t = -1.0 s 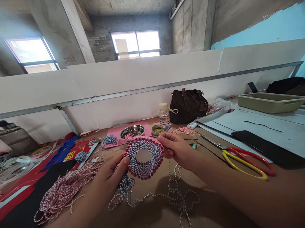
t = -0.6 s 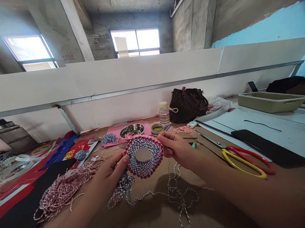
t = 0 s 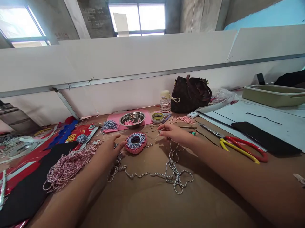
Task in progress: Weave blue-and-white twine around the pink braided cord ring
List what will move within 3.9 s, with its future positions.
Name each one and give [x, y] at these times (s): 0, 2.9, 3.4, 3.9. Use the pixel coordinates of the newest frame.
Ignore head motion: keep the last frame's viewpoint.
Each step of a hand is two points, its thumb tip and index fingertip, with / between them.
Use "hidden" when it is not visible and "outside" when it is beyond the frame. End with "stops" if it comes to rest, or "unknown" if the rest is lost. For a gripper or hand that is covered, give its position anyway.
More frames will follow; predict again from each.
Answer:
scissors with red and yellow handles: [230, 142] [190, 175] [228, 143] [227, 144]
loose bundle of blue-and-white twine: [116, 163] hidden hidden [106, 154]
strand of blue-and-white twine: [175, 174] [163, 160] stops
left hand: [126, 140]/[122, 136] [142, 151]/[140, 157] unknown
right hand: [161, 135]/[158, 131] [196, 182]/[185, 166] [228, 144]/[224, 138] [206, 144]/[205, 145]

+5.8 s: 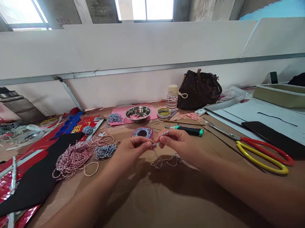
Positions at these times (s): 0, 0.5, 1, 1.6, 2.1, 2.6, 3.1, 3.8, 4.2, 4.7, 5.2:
strand of blue-and-white twine: [166, 158] [177, 153] [172, 156] [169, 159] [167, 159] [168, 156] [162, 160] stops
thin metal needle: hidden hidden hidden hidden [157, 141] [171, 122] [153, 137] [153, 138] hidden hidden hidden
left hand: [151, 140]/[151, 142] [179, 162]/[178, 154] [157, 140]/[158, 144] [153, 137]/[156, 139] [154, 143]/[155, 145] [154, 138]/[151, 142] [152, 137]/[150, 140] [152, 138]/[150, 143] [152, 137]/[149, 142] [151, 138]/[148, 141] [155, 142]/[152, 144]
right hand: [159, 136]/[158, 142] [164, 130]/[161, 135] [165, 125]/[161, 126] [163, 127]/[162, 129] [158, 140]/[157, 144] [168, 117]/[162, 123] [154, 138]/[148, 132] [155, 139]/[148, 135] [156, 139]/[148, 136] [155, 141]/[148, 142] [154, 138]/[153, 141]

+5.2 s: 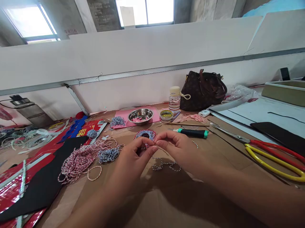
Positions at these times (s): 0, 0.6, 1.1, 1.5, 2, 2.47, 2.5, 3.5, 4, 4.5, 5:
strand of blue-and-white twine: [165, 165] [168, 164] [169, 163] [169, 165] [169, 163] [170, 163] [170, 163] [168, 163] [168, 163] [168, 163] [174, 161]
thin metal needle: hidden [159, 139] [160, 153] hidden hidden hidden hidden [154, 150] [156, 161] [157, 157] [166, 150]
left hand: [156, 146]/[154, 148] [156, 145]/[157, 147] [155, 147]/[156, 148] [153, 146]/[155, 147] [157, 146]/[158, 150] [156, 148]/[156, 153] [156, 148]/[157, 154] [156, 145]/[157, 150] [158, 145]/[160, 149] [158, 146]/[157, 148] [158, 148]/[155, 152]
right hand: [156, 142]/[154, 145] [161, 131]/[161, 137] [157, 138]/[160, 136] [152, 154]/[154, 157] [153, 144]/[157, 148] [154, 144]/[158, 145] [154, 145]/[158, 145] [155, 144]/[156, 143] [157, 143]/[156, 143] [158, 143]/[154, 146] [165, 126]/[167, 128]

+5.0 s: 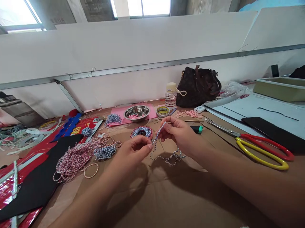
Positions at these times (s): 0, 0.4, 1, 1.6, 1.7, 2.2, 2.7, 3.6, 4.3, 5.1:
strand of blue-and-white twine: [169, 156] [166, 153] [169, 148] [157, 146] [158, 147] [163, 154] [163, 152] [166, 154] [166, 154] [168, 152]
thin metal needle: [162, 146] hidden hidden hidden hidden hidden hidden hidden hidden [177, 130]
left hand: [154, 144]/[151, 148] [157, 145]/[153, 150] [157, 144]/[155, 151] [153, 140]/[156, 141] [152, 139]/[155, 139] [155, 143]/[158, 142] [151, 142]/[153, 141] [156, 144]/[152, 149] [168, 149]/[169, 153] [139, 134]/[139, 136]
right hand: [161, 122]/[163, 124] [158, 127]/[161, 130] [162, 130]/[157, 125] [162, 156]/[145, 154] [161, 156]/[147, 156] [161, 153]/[152, 155] [163, 153]/[152, 156] [162, 140]/[160, 145] [163, 135]/[164, 140] [169, 121]/[170, 122]

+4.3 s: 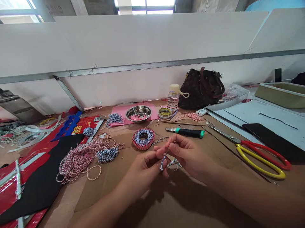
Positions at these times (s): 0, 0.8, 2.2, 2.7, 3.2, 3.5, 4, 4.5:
pink cord ring woven with blue-and-white twine: [143, 139] [143, 139] [155, 116] [155, 114] [157, 113] [147, 127] [146, 125] [148, 131]
left hand: [173, 159]/[173, 160] [142, 139]/[142, 140] [150, 146]/[152, 139] [154, 147]/[151, 142] [146, 143]/[147, 145] [131, 128]/[135, 124] [134, 128]/[136, 130] [136, 130]/[139, 128]
right hand: [169, 145]/[168, 148] [174, 129]/[174, 129] [166, 116]/[173, 125] [170, 114]/[175, 123] [170, 114]/[175, 123] [158, 125]/[161, 129] [166, 119]/[160, 117] [169, 115]/[165, 116]

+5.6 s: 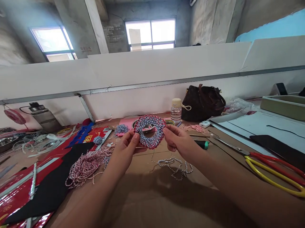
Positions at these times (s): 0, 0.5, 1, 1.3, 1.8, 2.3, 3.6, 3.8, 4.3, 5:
pink cord ring woven with blue-and-white twine: [150, 131] [149, 132] [150, 133] [150, 134] [150, 134] [150, 133] [154, 137] [151, 134] [142, 129] [140, 125]
strand of blue-and-white twine: [174, 167] [179, 166] [180, 166] [179, 166] [180, 167] [179, 167] [175, 167] [171, 168] [166, 158] [150, 148]
left hand: [141, 132]/[142, 133] [141, 132]/[142, 132] [143, 133]/[143, 132] [144, 133]/[143, 133] [144, 133]/[143, 132] [144, 133]/[143, 132] [147, 136]/[145, 138] [145, 135]/[143, 137] [135, 130]/[134, 131] [132, 127]/[132, 130]
right hand: [163, 128]/[164, 133] [169, 124]/[166, 126] [168, 125]/[165, 125] [168, 126]/[165, 126] [169, 126]/[166, 127] [169, 125]/[166, 126] [164, 130]/[159, 130] [173, 128]/[163, 129] [164, 142]/[163, 146] [163, 152]/[164, 160]

